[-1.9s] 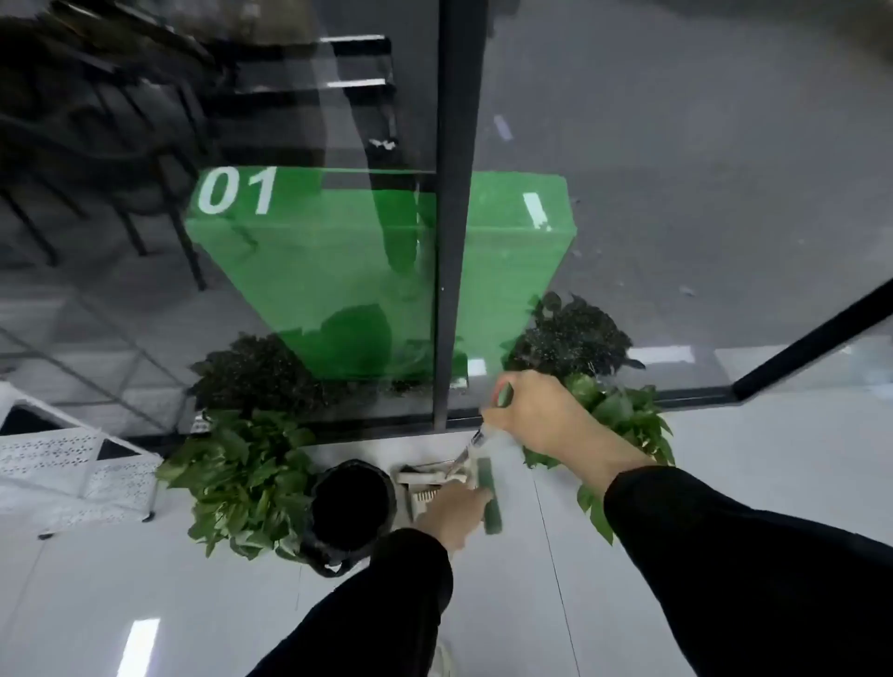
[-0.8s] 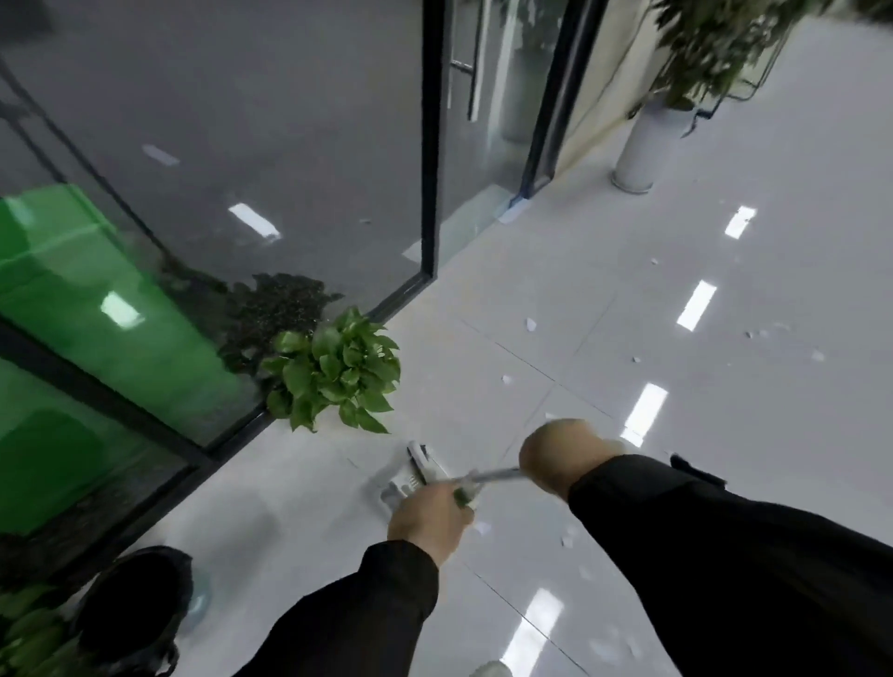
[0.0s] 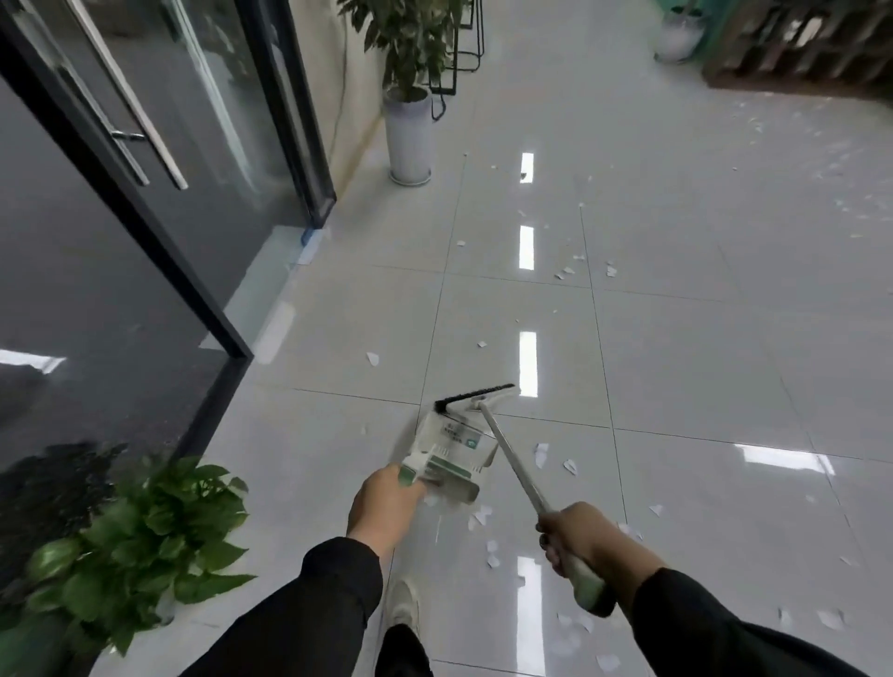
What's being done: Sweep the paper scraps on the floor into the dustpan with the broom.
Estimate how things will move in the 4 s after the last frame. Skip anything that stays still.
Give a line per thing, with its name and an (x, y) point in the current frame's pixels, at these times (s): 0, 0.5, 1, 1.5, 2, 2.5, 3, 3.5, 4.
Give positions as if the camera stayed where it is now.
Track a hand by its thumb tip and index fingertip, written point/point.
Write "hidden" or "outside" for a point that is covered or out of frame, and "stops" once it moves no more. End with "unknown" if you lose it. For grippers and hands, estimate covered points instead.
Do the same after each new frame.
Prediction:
broom with green-tipped handle: (516, 465) (517, 324) (576, 194) (621, 107) (661, 66) (695, 28) outside outside outside
white and green long-handled dustpan: (452, 454) (478, 307) (572, 185) (604, 98) (650, 54) (685, 21) outside outside outside
left hand: (411, 487)/(410, 497) (447, 323)/(440, 334) (536, 184)/(531, 190) (584, 95)/(579, 101) (629, 51)/(622, 57) (661, 19)/(656, 26) outside outside outside
right hand: (547, 538)/(548, 542) (532, 378)/(533, 380) (585, 229)/(587, 228) (625, 122)/(624, 122) (653, 82)/(653, 81) (689, 43)/(688, 40) (701, 11)/(702, 7) outside outside

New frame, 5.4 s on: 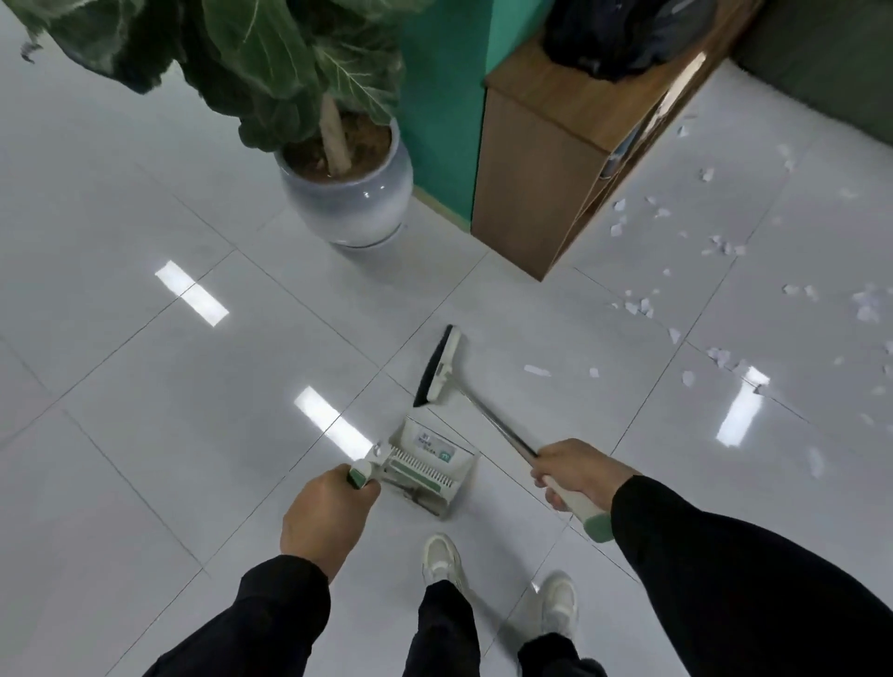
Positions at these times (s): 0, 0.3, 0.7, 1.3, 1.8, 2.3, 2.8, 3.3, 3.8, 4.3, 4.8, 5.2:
broom with green-tipped handle: (500, 424) (613, 429) (788, 459) (804, 295) (820, 281) outside (881, 294) outside outside (889, 159) (820, 104) (858, 134)
white and green long-handled dustpan: (424, 468) (503, 419) (643, 398) (735, 312) (758, 244) (812, 263) (812, 264) (870, 298) (876, 282) (814, 163) (805, 111) (809, 109)
white paper scraps: (723, 300) (723, 300) (723, 300) (723, 300) (723, 300) outside outside outside outside outside outside outside
left hand: (367, 478)/(356, 504) (455, 438)/(441, 458) (573, 390)/(556, 411) (688, 292)/(653, 320) (723, 224)/(698, 243) (777, 243)/(763, 250) (767, 241)/(743, 256) (832, 281)/(810, 285) (843, 243)/(816, 253) (781, 156)/(760, 176) (781, 113)/(773, 128) (781, 108)/(773, 122)
right hand: (542, 479)/(540, 474) (651, 503)/(649, 500) (834, 548)/(824, 548) (830, 366)/(829, 364) (845, 340)/(837, 341) outside (891, 353)/(889, 351) outside outside outside (852, 142)/(855, 137) outside

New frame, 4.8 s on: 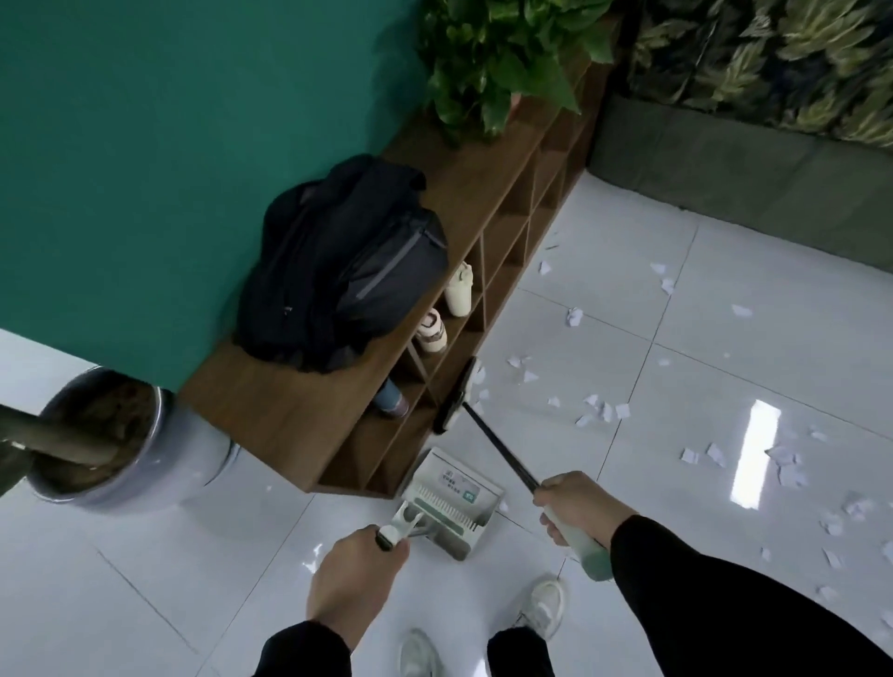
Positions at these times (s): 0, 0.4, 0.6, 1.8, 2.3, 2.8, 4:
broom with green-tipped handle: (500, 445) (572, 458) (632, 487) (518, 626) outside outside (692, 409)
white and green long-handled dustpan: (448, 504) (467, 482) (485, 477) (402, 667) outside outside (564, 351)
white paper scraps: (719, 454) (710, 438) (779, 456) (824, 597) (824, 597) outside (826, 507)
left hand: (400, 533)/(386, 566) (415, 506)/(403, 535) (438, 493)/(420, 518) outside outside outside (522, 346)/(508, 363)
right hand: (541, 508)/(542, 505) (623, 533)/(617, 535) (684, 574)/(680, 580) outside outside outside (722, 486)/(707, 492)

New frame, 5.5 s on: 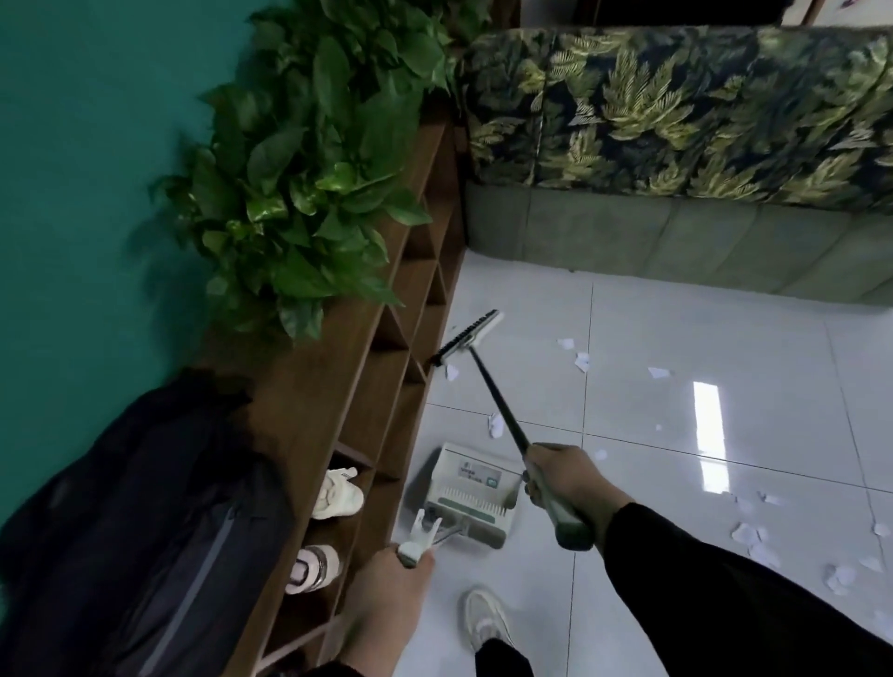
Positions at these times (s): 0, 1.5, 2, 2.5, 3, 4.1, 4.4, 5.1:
broom with green-tipped handle: (500, 399) outside (654, 337) (677, 338) (841, 414) outside outside outside
white and green long-handled dustpan: (472, 496) (718, 592) (593, 371) (560, 300) (650, 300) (832, 285) (865, 272) outside
white paper scraps: (754, 537) (754, 537) (754, 537) (846, 453) outside outside outside outside
left hand: (428, 544)/(416, 570) (630, 546)/(611, 576) (542, 384)/(518, 402) (540, 293)/(527, 299) (640, 269)/(604, 278) (822, 252)/(796, 250) (835, 231)/(816, 228) outside
right hand: (536, 462)/(528, 470) outside (685, 412)/(681, 412) (702, 404)/(699, 402) (869, 486)/(857, 487) outside outside outside

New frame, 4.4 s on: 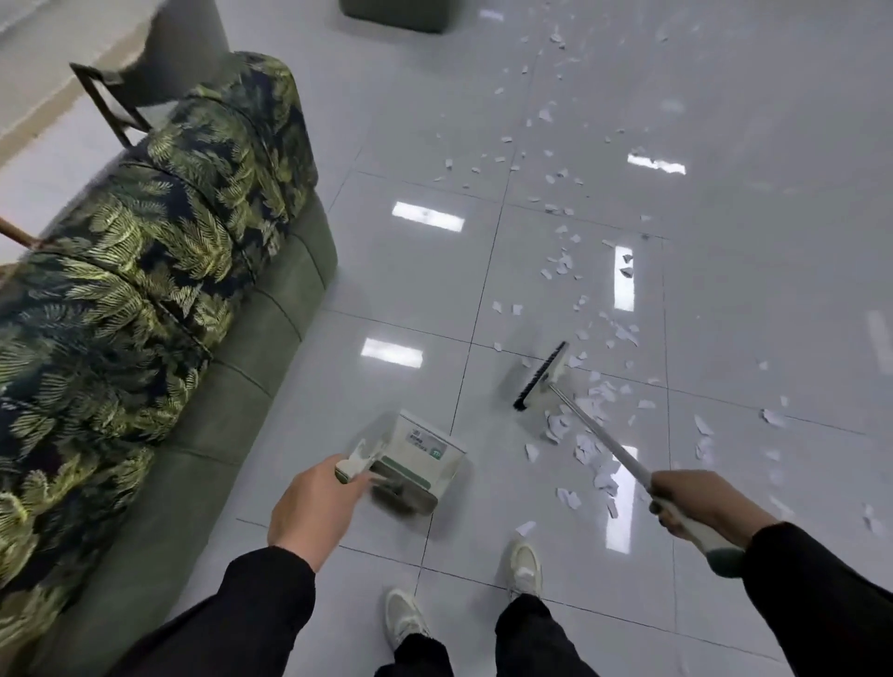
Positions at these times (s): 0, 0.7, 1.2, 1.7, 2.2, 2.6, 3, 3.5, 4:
broom with green-tipped handle: (603, 436) (623, 447) (717, 412) (658, 392) (598, 397) (649, 348) (724, 389) outside (829, 475)
white and green long-handled dustpan: (414, 462) (460, 417) (558, 354) (566, 291) (567, 279) (580, 283) (627, 305) (743, 411) (762, 403)
white paper scraps: (593, 412) (614, 384) (715, 354) (696, 284) (695, 262) (701, 254) (667, 395) stops
left hand: (359, 467)/(352, 488) (424, 402)/(411, 420) (520, 330)/(516, 342) (548, 274)/(535, 276) (549, 259)/(535, 256) (548, 259)/(536, 257) (608, 282)/(590, 277) (714, 370)/(695, 370) (726, 368)/(710, 371)
right hand: (661, 498)/(655, 501) (687, 514)/(681, 514) (739, 498)/(739, 491) (656, 410)/(654, 420) (627, 410)/(636, 408) (636, 362)/(639, 369) (697, 402)/(691, 405) (862, 658)/(841, 662) (792, 487)/(786, 485)

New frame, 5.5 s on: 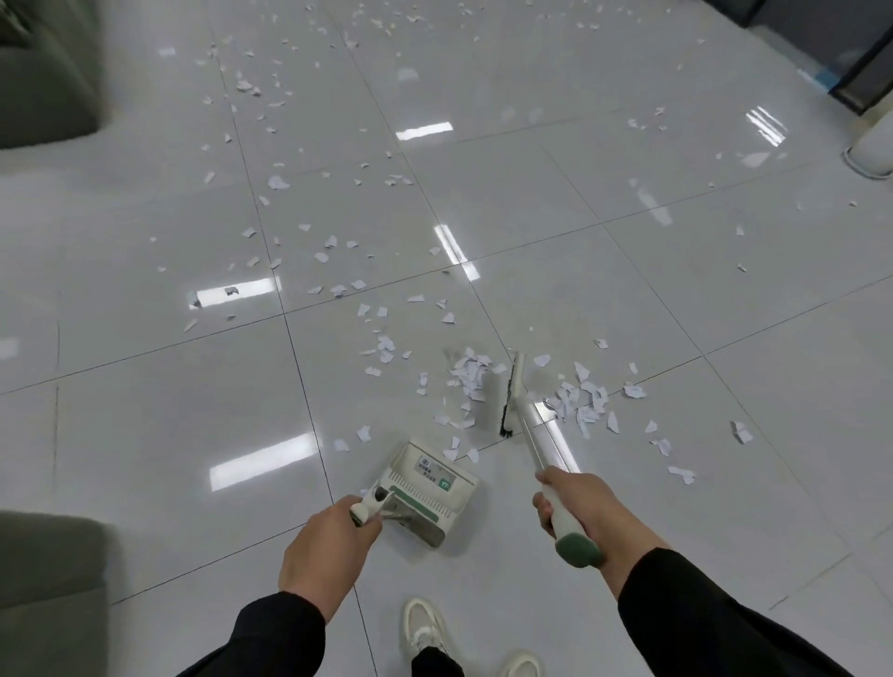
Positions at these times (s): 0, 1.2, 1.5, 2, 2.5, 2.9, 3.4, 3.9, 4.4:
broom with green-tipped handle: (532, 438) (504, 489) (580, 418) (486, 374) (373, 391) (426, 299) (351, 225) (144, 193) (87, 222)
white and green long-handled dustpan: (423, 493) (372, 623) (433, 510) (425, 444) (287, 462) (289, 375) (274, 268) (143, 240) (23, 230)
white paper scraps: (516, 388) (539, 394) (569, 380) (513, 356) (513, 356) (434, 288) (368, 279) stops
left hand: (375, 509)/(370, 527) outside (377, 566)/(392, 600) (372, 484)/(383, 512) (242, 481)/(241, 512) (243, 388)/(241, 409) (217, 276)/(218, 302) (91, 261)/(100, 281) outside
right hand: (535, 483)/(540, 488) (563, 506)/(566, 510) (629, 448)/(633, 447) (541, 407)/(541, 409) (417, 404)/(420, 405) (454, 318)/(458, 316) (382, 237)/(383, 243) (187, 208)/(185, 218) (115, 230)/(121, 240)

